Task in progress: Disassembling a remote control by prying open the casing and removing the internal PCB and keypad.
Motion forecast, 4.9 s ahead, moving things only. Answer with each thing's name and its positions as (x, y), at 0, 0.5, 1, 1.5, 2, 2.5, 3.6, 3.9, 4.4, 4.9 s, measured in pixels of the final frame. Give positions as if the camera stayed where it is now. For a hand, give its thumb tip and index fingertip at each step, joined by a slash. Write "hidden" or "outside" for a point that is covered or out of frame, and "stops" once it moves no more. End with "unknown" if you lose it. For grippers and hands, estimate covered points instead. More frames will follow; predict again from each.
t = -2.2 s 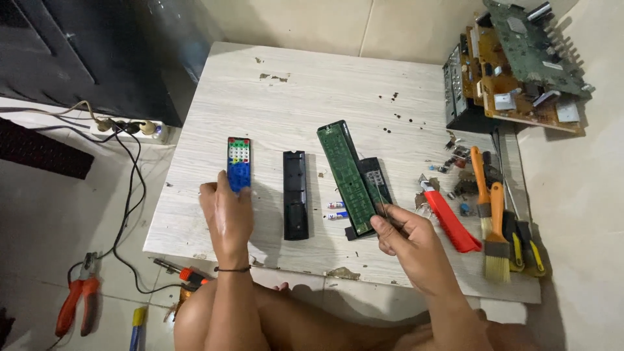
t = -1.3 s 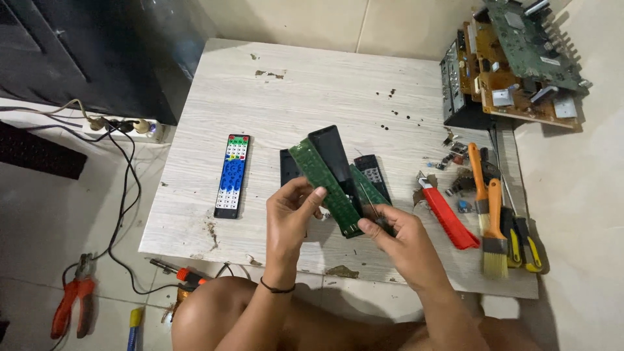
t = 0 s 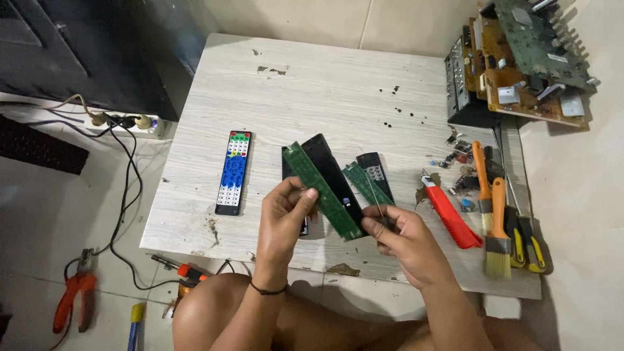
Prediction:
long green circuit board: (322, 191) (236, 180) stops
dark grey remote back shell: (334, 181) (340, 179) (338, 178) (316, 172) (317, 172) (319, 174) (359, 194) (298, 163) (326, 187) (322, 179)
black remote back shell: (290, 172) (290, 172) (290, 172) (290, 172) (290, 172) (290, 172) (290, 172) (290, 172) (290, 172) (293, 191)
green-handled screwdriver: (381, 214) (389, 208) (377, 207) (366, 209) (367, 209) (369, 213) (396, 222) (429, 200) (424, 198) (421, 199)
left hand: (315, 194)/(315, 188) (230, 179)/(225, 170) (338, 210)/(339, 182) (334, 200)/(334, 186) (338, 201)/(337, 179) (338, 200)/(337, 182) (353, 224)/(349, 195) (298, 185)/(294, 171) (329, 196)/(314, 176) (289, 194)/(273, 174)
right hand: (368, 227)/(361, 217) (378, 217)/(369, 211) (371, 220)/(361, 214) (372, 228)/(362, 204) (373, 228)/(364, 202) (369, 229)/(360, 205) (378, 214)/(377, 206) (404, 205)/(399, 199) (400, 207)/(396, 202) (398, 210)/(392, 202)

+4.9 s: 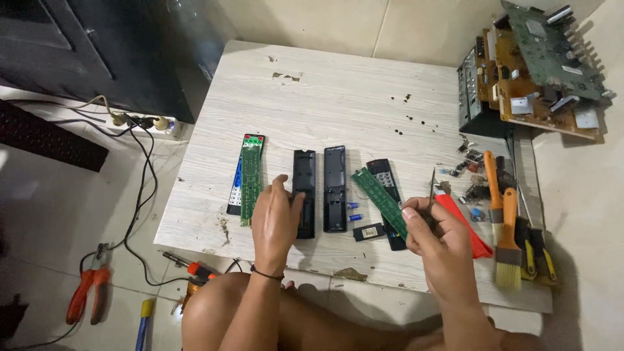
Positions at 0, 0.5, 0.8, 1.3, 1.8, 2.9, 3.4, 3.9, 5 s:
black remote back shell: (304, 194) (339, 195) (362, 207) (364, 210) (366, 209) (382, 209) (388, 212) (388, 221) (390, 228)
green-handled screwdriver: (431, 206) (408, 226) (393, 228) (384, 233) (377, 231) (392, 247) (384, 277) (389, 293) (436, 289)
small metal battery spring: hidden hidden hidden hidden hidden (372, 235) (372, 243) (368, 252) (378, 265)
left hand: (300, 197)/(285, 177) (329, 198)/(333, 186) (350, 213)/(348, 197) (355, 218)/(354, 201) (354, 222)/(355, 203) (369, 250)/(371, 207) (378, 262)/(374, 221) (370, 262)/(369, 230) (371, 279)/(370, 242)
right hand: (408, 216)/(401, 208) (382, 228)/(381, 226) (375, 233)/(378, 221) (372, 234)/(375, 225) (376, 236)/(374, 224) (385, 245)/(386, 232) (382, 256)/(387, 243) (382, 265)/(383, 253) (389, 274)/(400, 260)

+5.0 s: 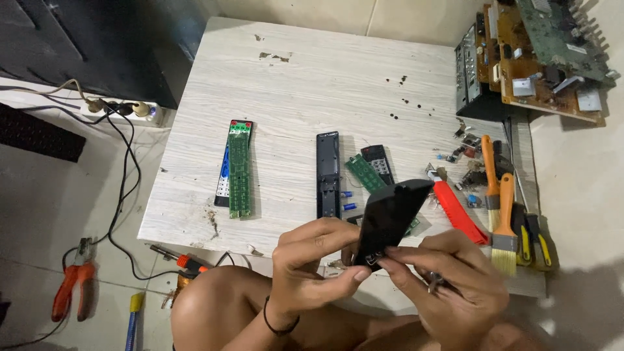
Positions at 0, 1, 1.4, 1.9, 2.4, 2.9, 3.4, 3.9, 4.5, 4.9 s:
black remote back shell: (388, 222) (389, 228) (389, 224) (375, 214) (375, 216) (375, 221) (375, 224) (374, 223) (378, 221) (380, 217)
green-handled screwdriver: (434, 281) (430, 285) (428, 284) (429, 273) (427, 265) (422, 261) (403, 260) (390, 270) (403, 265) (400, 269)
small metal battery spring: (373, 258) (371, 259) (372, 256) (370, 243) (372, 239) (371, 239) (370, 240) (371, 241) (372, 243) (371, 236)
left hand: (367, 273)/(365, 235) (366, 271)/(366, 238) (364, 267)/(364, 234) (361, 252)/(363, 221) (361, 240)/(365, 215) (357, 237)/(366, 215) (357, 237)/(362, 221) (359, 238)/(363, 221) (362, 247)/(368, 221) (360, 245)/(369, 217)
right hand: (386, 266)/(397, 252) (384, 272)/(395, 256) (384, 268)/(393, 252) (381, 259)/(388, 240) (383, 249)/(390, 236) (383, 251)/(385, 232) (384, 251)/(381, 229) (390, 256)/(375, 236) (385, 255)/(383, 235) (384, 251)/(380, 235)

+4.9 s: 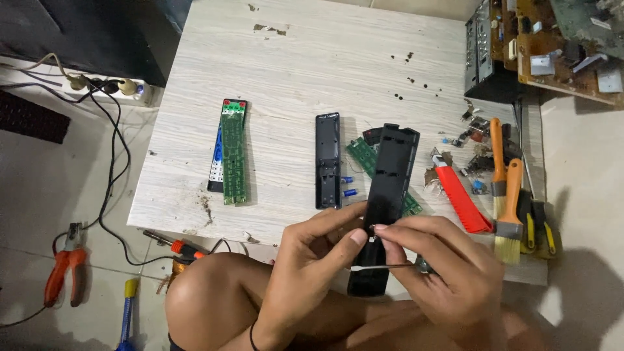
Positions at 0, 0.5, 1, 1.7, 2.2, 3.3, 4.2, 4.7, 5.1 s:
black remote back shell: (384, 210) (380, 204) (379, 200) (400, 199) (408, 202) (392, 200) (387, 199) (393, 202) (402, 202)
green-handled screwdriver: (405, 265) (437, 259) (457, 263) (463, 275) (462, 288) (445, 242) (396, 252) (399, 257) (406, 267)
small metal battery spring: (373, 230) (394, 231) (406, 231) (413, 245) (411, 252) (395, 229) (373, 225) (374, 225) (377, 235)
left hand: (362, 239)/(371, 209) (358, 235)/(365, 205) (349, 241)/(360, 198) (360, 246)/(367, 203) (360, 250)/(369, 205) (363, 264)/(369, 199) (360, 257)/(369, 204) (361, 256)/(373, 208) (357, 262)/(372, 213)
right hand: (388, 245)/(384, 229) (400, 246)/(405, 230) (413, 244)/(419, 216) (421, 256)/(421, 237) (418, 265)/(420, 246) (407, 238)/(403, 225) (384, 241)/(382, 225) (386, 242)/(388, 226) (385, 253)/(394, 233)

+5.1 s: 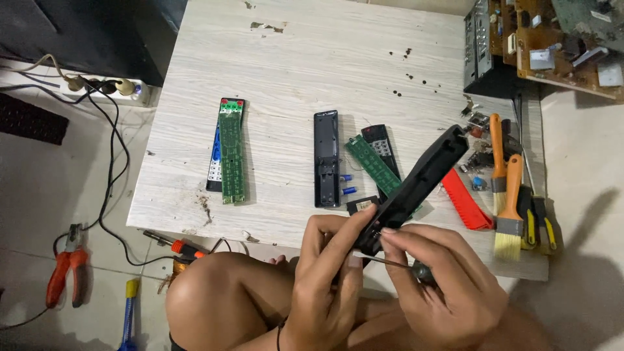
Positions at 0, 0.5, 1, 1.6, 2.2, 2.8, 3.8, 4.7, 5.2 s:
black remote back shell: (402, 201) (402, 205) (393, 220) (391, 226) (389, 223) (395, 219) (381, 201) (374, 189) (388, 182)
green-handled screwdriver: (406, 266) (399, 272) (382, 280) (374, 290) (374, 287) (376, 285) (426, 254) (415, 228) (419, 204)
left hand: (356, 262)/(371, 212) (360, 265)/(369, 218) (365, 257)/(361, 224) (361, 259)/(358, 231) (360, 255)/(357, 227) (359, 248)/(359, 222) (353, 245)/(344, 208) (346, 221)/(348, 196) (337, 219)/(363, 179)
right hand: (385, 252)/(394, 232) (391, 263)/(385, 236) (386, 269)/(371, 252) (383, 286)/(365, 261) (379, 278)/(362, 254) (378, 282)/(365, 255) (376, 255)/(385, 239) (371, 235)/(375, 228) (391, 212)/(384, 206)

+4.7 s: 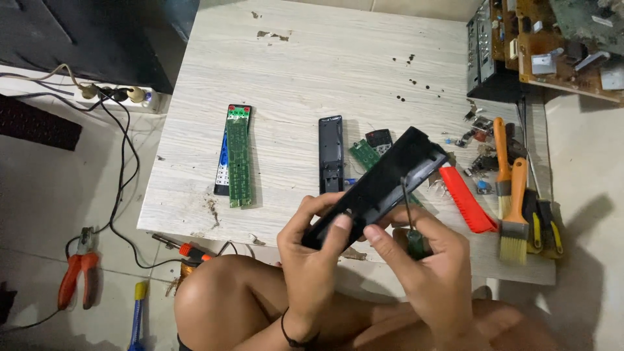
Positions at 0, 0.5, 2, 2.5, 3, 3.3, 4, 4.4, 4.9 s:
black remote back shell: (374, 191) (388, 184) (252, 128) (257, 132) (268, 135) (271, 136) (306, 155) (310, 170) (325, 174)
green-handled screwdriver: (412, 228) (417, 205) (323, 231) stops
long green circuit board: (366, 155) (366, 155) (366, 155) (366, 155) (393, 181) (393, 165) (385, 169) (367, 176) (349, 179)
left hand: (347, 222)/(349, 198) (339, 220)/(363, 181) (259, 171)/(274, 148) (258, 168)/(270, 149) (262, 167)/(275, 147) (267, 168)/(279, 148) (324, 191)/(309, 150) (323, 184)/(318, 159) (321, 191)/(335, 159)
right hand: (371, 236)/(376, 229) (391, 214)/(384, 208) (327, 240)/(329, 232) (353, 217)/(353, 211) (404, 208)/(412, 188) (419, 190)/(419, 192) (395, 207)/(402, 199) (379, 212)/(379, 204) (371, 214)/(363, 197)

